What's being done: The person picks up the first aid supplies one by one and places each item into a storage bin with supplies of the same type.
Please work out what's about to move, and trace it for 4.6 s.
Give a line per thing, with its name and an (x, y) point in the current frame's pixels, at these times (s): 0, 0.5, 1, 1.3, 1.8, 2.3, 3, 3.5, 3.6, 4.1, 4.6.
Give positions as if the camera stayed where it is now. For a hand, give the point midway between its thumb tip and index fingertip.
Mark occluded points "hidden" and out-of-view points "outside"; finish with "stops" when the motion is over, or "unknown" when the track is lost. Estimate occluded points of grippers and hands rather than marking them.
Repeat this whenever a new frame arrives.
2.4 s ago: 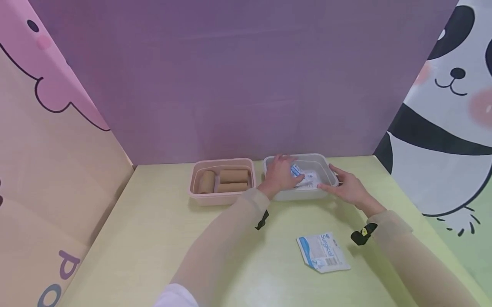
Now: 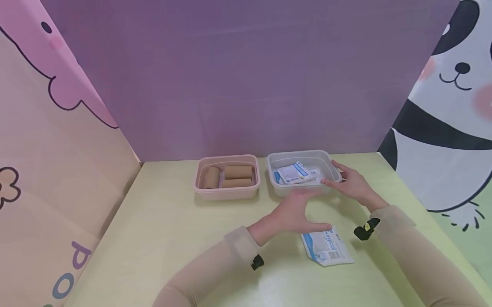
white and blue surgical packet with barcode: (327, 246) (327, 246) (327, 246) (327, 246) (330, 244) (322, 233) (285, 191) (285, 178) (286, 177) (291, 163) (299, 159)
left hand: (335, 207) (338, 228) (339, 237) (339, 240) (339, 246) (328, 233) (291, 193) (292, 179) (293, 179) (296, 166) (305, 162)

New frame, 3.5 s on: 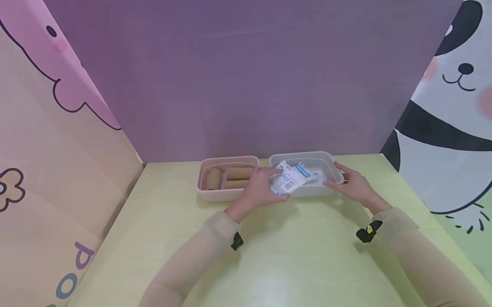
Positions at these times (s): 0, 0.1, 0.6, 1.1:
white and blue surgical packet with barcode: (287, 179) (288, 178) (293, 164) (301, 160)
left hand: (294, 181) (295, 180) (298, 168) (307, 163)

